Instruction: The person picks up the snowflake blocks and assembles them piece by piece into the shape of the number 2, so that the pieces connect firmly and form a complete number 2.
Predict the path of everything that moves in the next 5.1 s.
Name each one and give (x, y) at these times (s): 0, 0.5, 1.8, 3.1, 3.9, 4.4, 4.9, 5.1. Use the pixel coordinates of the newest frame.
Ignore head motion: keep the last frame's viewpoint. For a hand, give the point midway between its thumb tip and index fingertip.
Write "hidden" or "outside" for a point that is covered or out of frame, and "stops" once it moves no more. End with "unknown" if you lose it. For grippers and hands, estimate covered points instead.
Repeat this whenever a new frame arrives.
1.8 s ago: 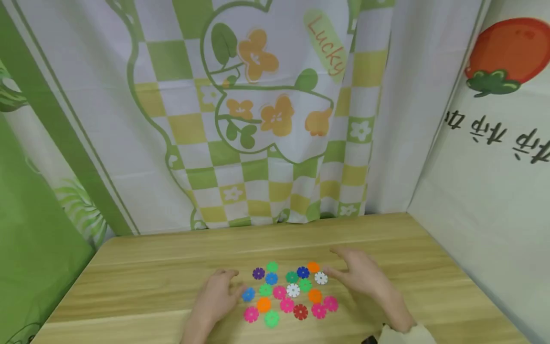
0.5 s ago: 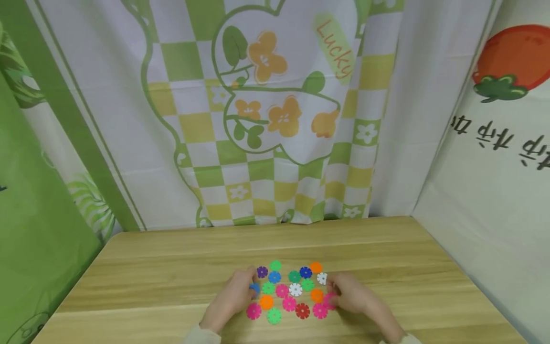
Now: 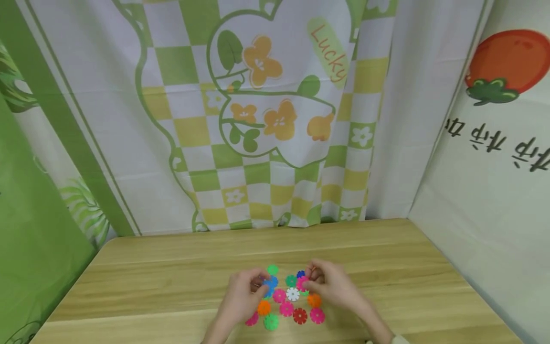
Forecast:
pink snowflake block: (303, 284) (292, 278) (287, 282) (279, 280) (279, 284) (280, 291) stops
orange snowflake block: (315, 300) (315, 300) (315, 300) (315, 300) (312, 298) (308, 297) (292, 287) (292, 286)
left hand: (275, 283) (278, 277) (287, 280) (287, 276) (287, 280) (286, 285) (282, 284) (281, 283)
right hand: (307, 281) (296, 277) (292, 279) (307, 287) (317, 298) (311, 292) (297, 285) (296, 283)

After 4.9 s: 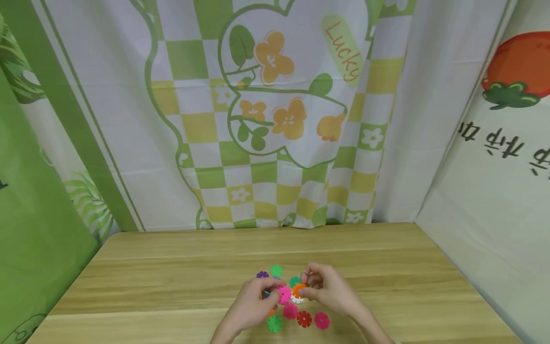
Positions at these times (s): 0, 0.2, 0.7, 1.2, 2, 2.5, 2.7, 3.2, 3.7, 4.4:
orange snowflake block: (299, 290) (298, 289) (297, 288) (296, 283) (296, 281) (295, 284) (293, 286) (293, 286) (290, 289) (286, 285)
left hand: (288, 286) (287, 285) (289, 284) (293, 282) (294, 281) (296, 282) (296, 284) (299, 287) (299, 287) (294, 285)
right hand: (304, 288) (302, 286) (301, 287) (302, 282) (301, 281) (300, 282) (298, 282) (298, 282) (297, 282) (315, 291)

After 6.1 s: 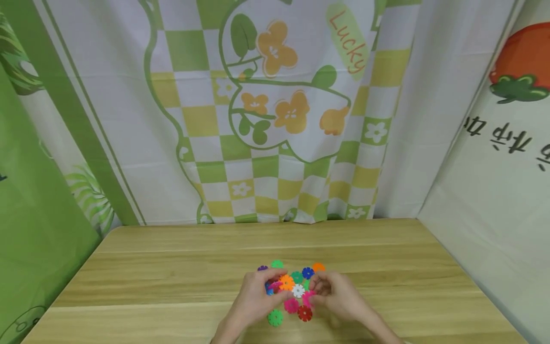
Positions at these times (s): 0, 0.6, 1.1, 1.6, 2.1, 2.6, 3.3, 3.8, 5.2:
light blue snowflake block: (270, 288) (269, 288) (268, 287) (269, 288) (268, 287) (269, 287) (272, 288) (275, 315) (270, 319)
pink snowflake block: (276, 285) (274, 285) (273, 283) (274, 285) (273, 284) (274, 284) (275, 284) hidden (273, 308)
orange snowflake block: (286, 283) (285, 283) (284, 281) (285, 282) (284, 281) (284, 282) (285, 281) (284, 289) (276, 288)
pink snowflake block: (309, 299) (299, 285) (298, 282) (299, 281) (298, 282) (296, 283) (297, 280) (296, 286) (290, 285)
right hand: (312, 294) (302, 282) (301, 280) (302, 281) (301, 283) (299, 282) (299, 282) (299, 286) (308, 313)

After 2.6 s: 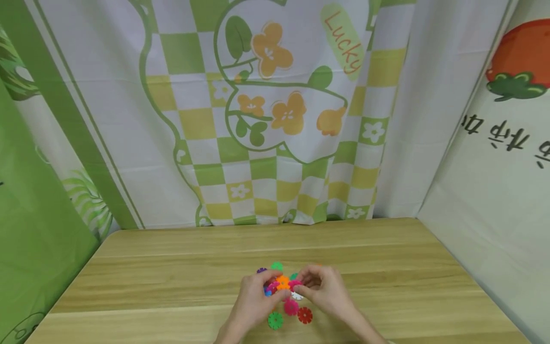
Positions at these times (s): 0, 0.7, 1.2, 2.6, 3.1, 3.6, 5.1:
light blue snowflake block: (268, 290) (270, 290) (274, 318) stops
pink snowflake block: (272, 287) (274, 286) hidden (272, 310) (271, 310) hidden (274, 308)
orange snowflake block: (283, 284) (284, 283) (283, 291) (275, 290) (275, 290) (275, 291) (282, 296)
red snowflake block: (304, 315) (304, 315) (304, 315) (304, 313) (305, 313) (304, 293) (301, 287)
right hand: (298, 284) (298, 283) (298, 288) (308, 315) (307, 308) (308, 288) (305, 279)

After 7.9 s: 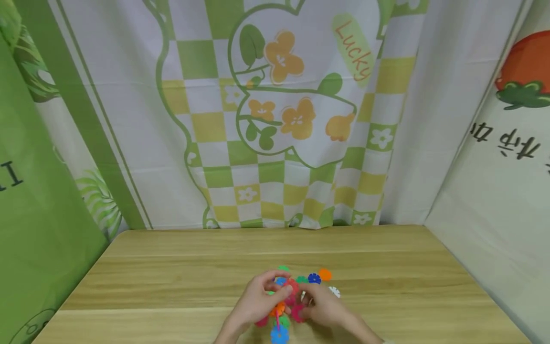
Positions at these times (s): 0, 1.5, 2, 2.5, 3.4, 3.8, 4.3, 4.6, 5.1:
light blue snowflake block: (279, 334) (280, 335) (276, 332) (280, 334) (291, 343) (287, 343) stops
pink snowflake block: (278, 324) (278, 323) (277, 322) (280, 324) (286, 338) (282, 336) stops
orange snowflake block: (278, 310) (278, 309) (280, 308) (282, 309) (281, 325) (277, 322) stops
red snowflake block: (290, 290) (290, 288) (291, 285) (291, 285) (286, 298) (283, 296) (280, 294) stops
pink snowflake block: (298, 313) (304, 285) (303, 286) (303, 284) (300, 289) (297, 289) stops
left hand: (295, 279) (296, 282) (296, 282) (298, 279) (304, 289) (300, 286) stops
right hand: (301, 305) (306, 286) (306, 287) (305, 286) (303, 292) (307, 290) (306, 294) stops

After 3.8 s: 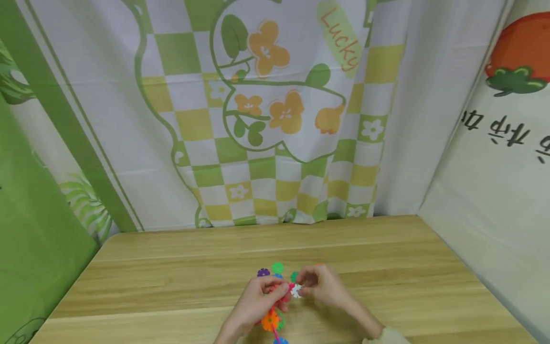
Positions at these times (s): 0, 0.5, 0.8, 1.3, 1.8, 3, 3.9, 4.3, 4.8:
orange snowflake block: (271, 321) (270, 322) (269, 322) (269, 322) (267, 321) (265, 315) (267, 317) (269, 321) (275, 333)
pink snowflake block: hidden hidden hidden hidden hidden (270, 301) (272, 303) (273, 307) (275, 317)
red snowflake block: (277, 294) (273, 292) (272, 292) (271, 291) (271, 291) (272, 288) (276, 293) (277, 297) (277, 306)
white snowflake block: (297, 290) (297, 290) (297, 290) (297, 292) (297, 294) (294, 279) (292, 279) (291, 281) (290, 285)
right hand: (301, 287) (300, 290) (300, 291) (301, 293) (302, 288) (299, 276) (296, 275) stops

